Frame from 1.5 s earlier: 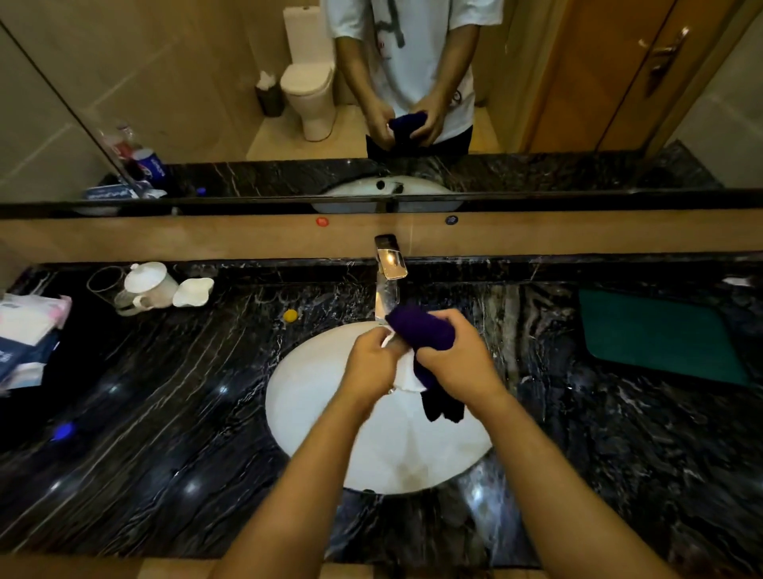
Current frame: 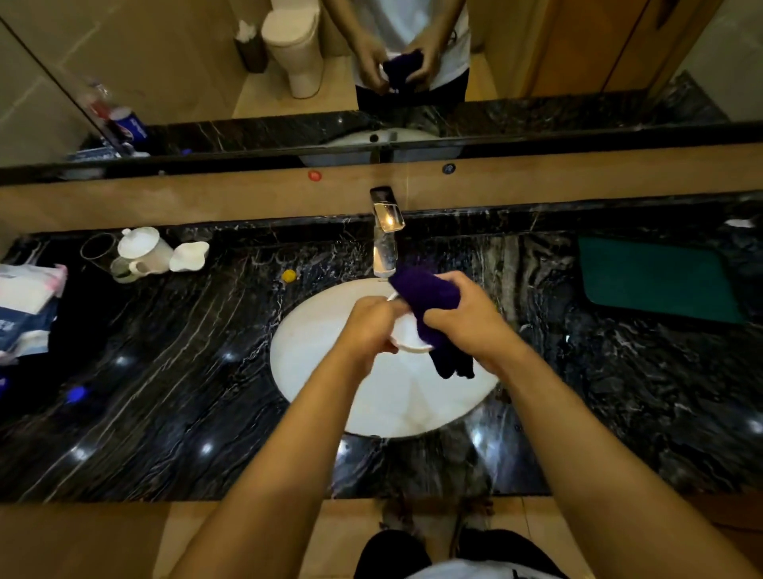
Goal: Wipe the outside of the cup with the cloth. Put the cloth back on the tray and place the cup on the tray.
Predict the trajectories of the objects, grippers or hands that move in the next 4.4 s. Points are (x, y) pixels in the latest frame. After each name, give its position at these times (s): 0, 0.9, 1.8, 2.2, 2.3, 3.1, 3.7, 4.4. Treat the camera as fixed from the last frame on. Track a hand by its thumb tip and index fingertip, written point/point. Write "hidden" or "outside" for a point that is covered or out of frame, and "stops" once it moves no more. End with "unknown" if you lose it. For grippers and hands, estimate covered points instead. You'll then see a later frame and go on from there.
small white ceramic cup: (409, 328) (394, 291) (552, 272) (620, 257) (621, 259) (631, 258) (622, 265) (618, 268)
dark purple cloth: (432, 304) (426, 291) (625, 285) (709, 261) (707, 263) (708, 279) stops
left hand: (409, 304)/(411, 311) (385, 291)/(400, 291) (552, 265)/(554, 260) (618, 250)/(612, 251) (621, 251)/(612, 253) (619, 245)/(616, 247) (595, 262)/(593, 261) (590, 263)/(595, 266)
right hand: (431, 319)/(431, 287) (414, 308)/(431, 276) (633, 271)/(646, 258) (712, 255)/(731, 254) (712, 253)/(729, 255) (662, 255)/(640, 247) (653, 259)/(635, 252) (641, 273)/(633, 264)

